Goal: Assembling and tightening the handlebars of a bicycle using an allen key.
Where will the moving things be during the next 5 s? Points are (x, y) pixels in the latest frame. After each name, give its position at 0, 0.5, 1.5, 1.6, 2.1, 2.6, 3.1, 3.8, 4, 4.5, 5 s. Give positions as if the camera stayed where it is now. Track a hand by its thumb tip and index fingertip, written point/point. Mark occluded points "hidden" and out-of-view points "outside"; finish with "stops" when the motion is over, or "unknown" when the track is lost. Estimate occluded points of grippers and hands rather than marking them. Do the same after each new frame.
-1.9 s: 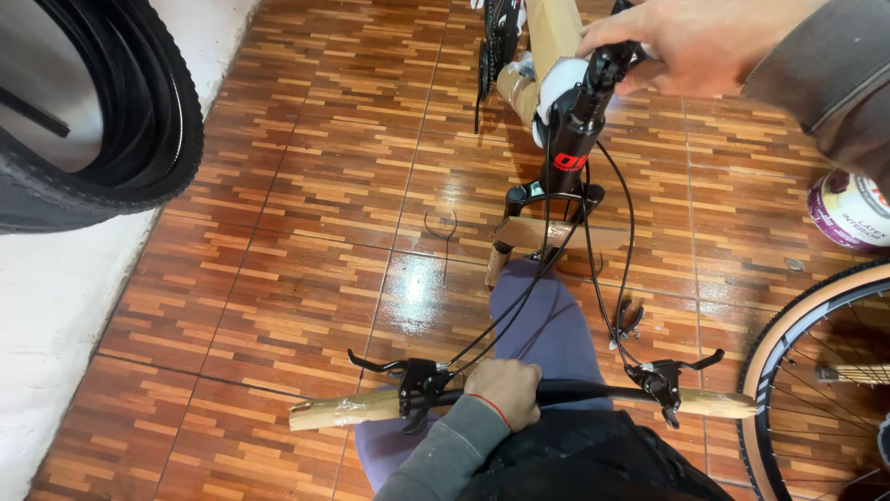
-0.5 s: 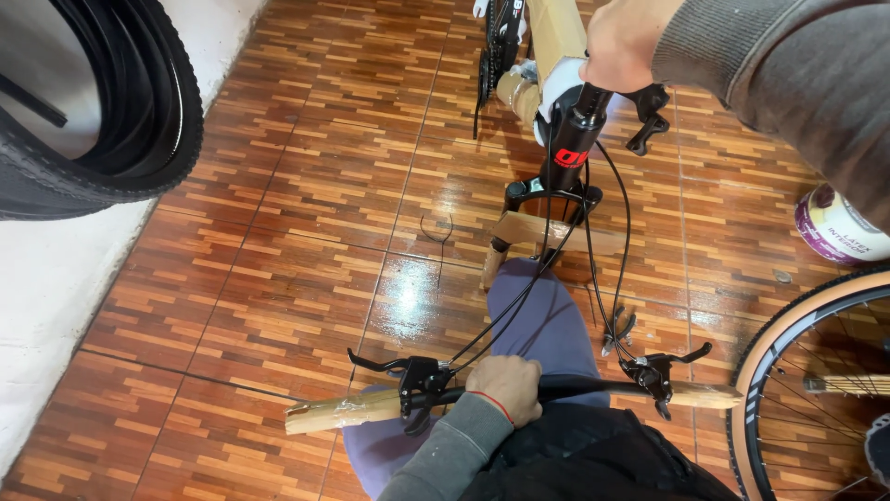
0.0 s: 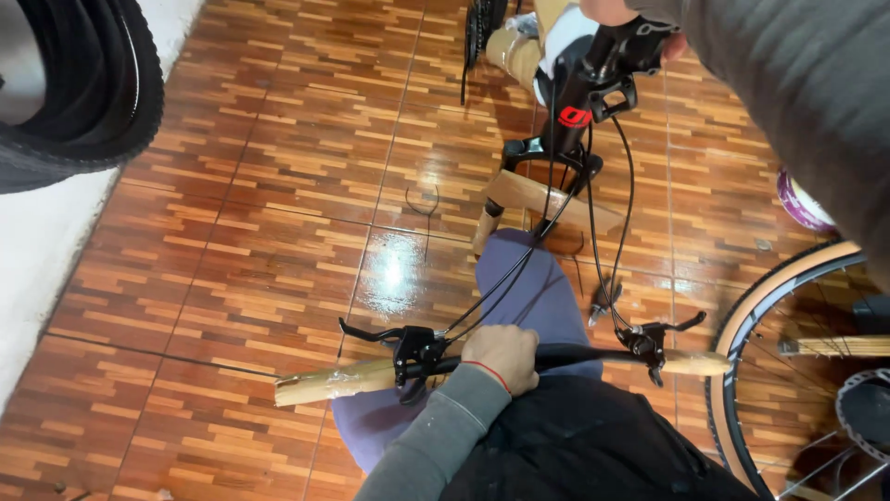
black handlebar with brake levers: (526, 356) (525, 351) (538, 346) (543, 346) (543, 344) (540, 340) (615, 290) (702, 109) (703, 120) (647, 167) (640, 73)
black bicycle stem: (633, 40) (635, 30) (623, 36) (624, 31) (630, 22) (665, 26) stops
black stem faceplate: (639, 87) (621, 87) (620, 78) (621, 74) (619, 60) (691, 57) stops
left hand: (529, 375)/(523, 355) (528, 371)/(523, 350) (530, 366)/(520, 345) (534, 365)/(523, 343) (535, 364)/(524, 342) (527, 342)/(525, 331) (594, 319)/(567, 287) (543, 110)/(518, 80) (557, 110)/(522, 81) (528, 137)/(499, 118) (525, 49)/(505, 26)

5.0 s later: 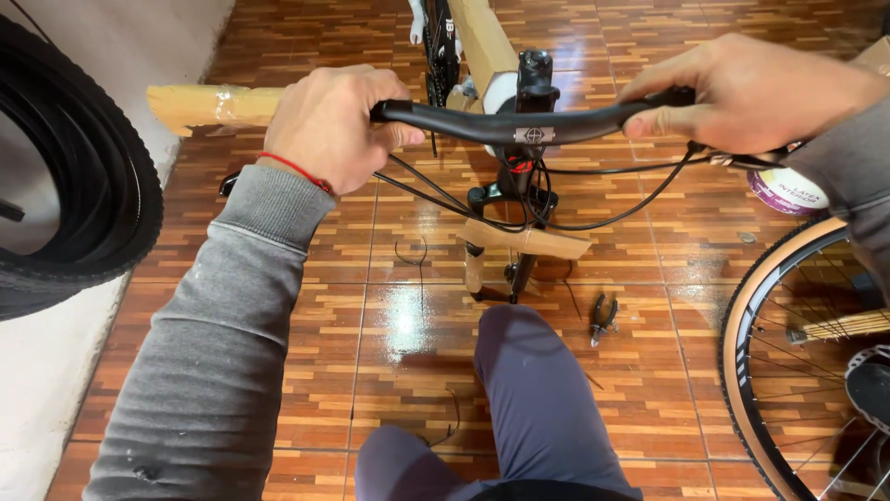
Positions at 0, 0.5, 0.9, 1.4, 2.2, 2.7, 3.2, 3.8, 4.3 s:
black handlebar with brake levers: (534, 129) (541, 121) (545, 131) (545, 141) (546, 139) (538, 130) (530, 133) (519, 137) (506, 138)
black bicycle stem: (535, 84) (535, 84) (535, 84) (535, 84) (535, 107) (534, 95) (523, 93) (513, 101) (511, 105)
black stem faceplate: (517, 156) (517, 156) (517, 156) (517, 156) (531, 155) (530, 140) (525, 142) (521, 158) (487, 163)
left hand: (420, 132)/(399, 117) (431, 124)/(406, 106) (443, 128)/(424, 108) (450, 138)/(430, 89) (517, 199)/(501, 185) (507, 184)/(513, 163) (509, 188)/(512, 173) (489, 193)/(501, 173) (505, 179)/(458, 174)
right hand: (633, 135)/(632, 101) (606, 143)/(598, 91) (557, 160)/(533, 69) (558, 163)/(526, 108) (545, 163)/(512, 114) (547, 151)/(519, 105) (554, 159)/(507, 93) (540, 160)/(502, 98) (525, 160)/(500, 109)

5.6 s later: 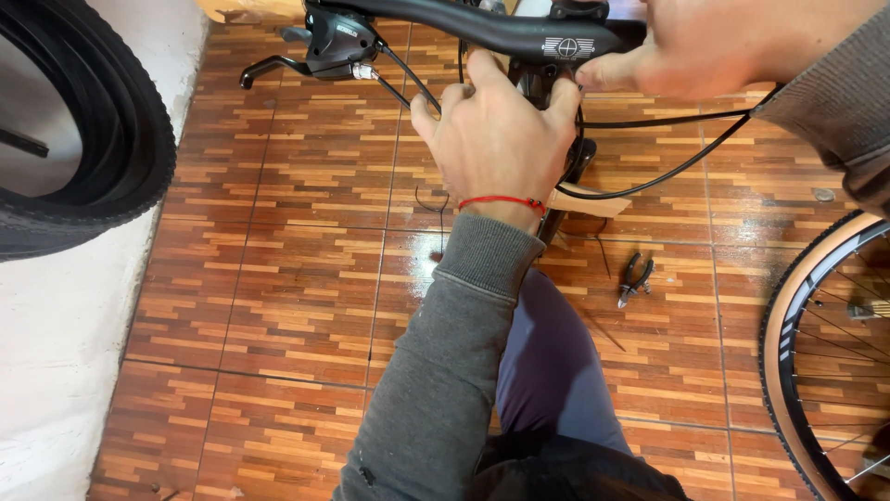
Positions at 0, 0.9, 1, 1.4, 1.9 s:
left hand: (560, 79)/(502, 78) (565, 74)/(509, 55) (567, 73)/(510, 61) stops
right hand: (579, 89)/(560, 25) (587, 91)/(633, 69) (589, 89)/(636, 66) (586, 83)/(612, 64) (586, 94)/(615, 79)

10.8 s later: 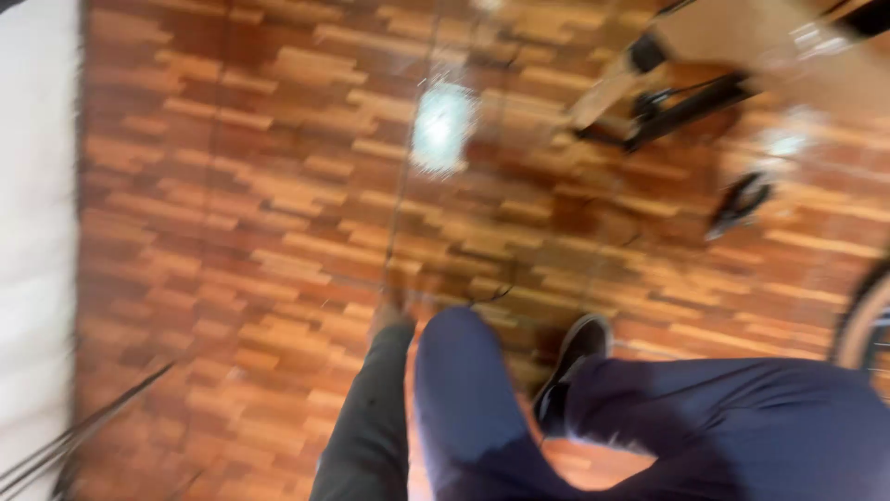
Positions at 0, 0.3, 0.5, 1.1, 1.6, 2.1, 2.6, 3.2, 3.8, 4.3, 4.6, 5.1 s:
left hand: (407, 299)/(398, 298) (429, 308)/(426, 300) (455, 266)/(453, 257) outside outside outside outside outside outside outside outside outside

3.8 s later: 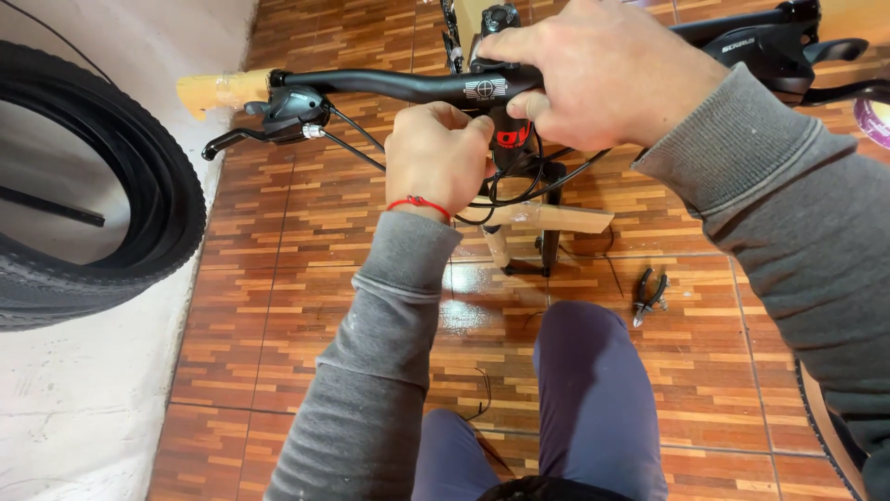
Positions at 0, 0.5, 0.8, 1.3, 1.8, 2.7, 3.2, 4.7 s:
black handlebar with brake levers: (485, 86) (492, 91) (486, 100) (489, 97) (484, 100) (493, 94) (491, 93) (447, 92)
black bicycle stem: (495, 46) (499, 56) (496, 61) (498, 60) (494, 62) (502, 58) (500, 59) (458, 68)
silver allen key: (484, 144) (485, 153) (481, 162) (484, 157) (480, 156) (484, 149) (483, 148) (455, 135)
left hand: (486, 116)/(483, 139) (499, 170)/(472, 193) (458, 172)/(478, 195) (497, 168)/(461, 196) (486, 169)/(466, 192) (488, 167)/(471, 184) (485, 168)/(470, 176) (451, 133)/(439, 143)
right hand: (524, 105)/(492, 54) (521, 109)/(492, 70) (526, 113)/(488, 66) (526, 118)/(490, 63) (522, 115)/(484, 62) (525, 111)/(493, 66) (520, 108)/(491, 57) (475, 115)/(464, 84)

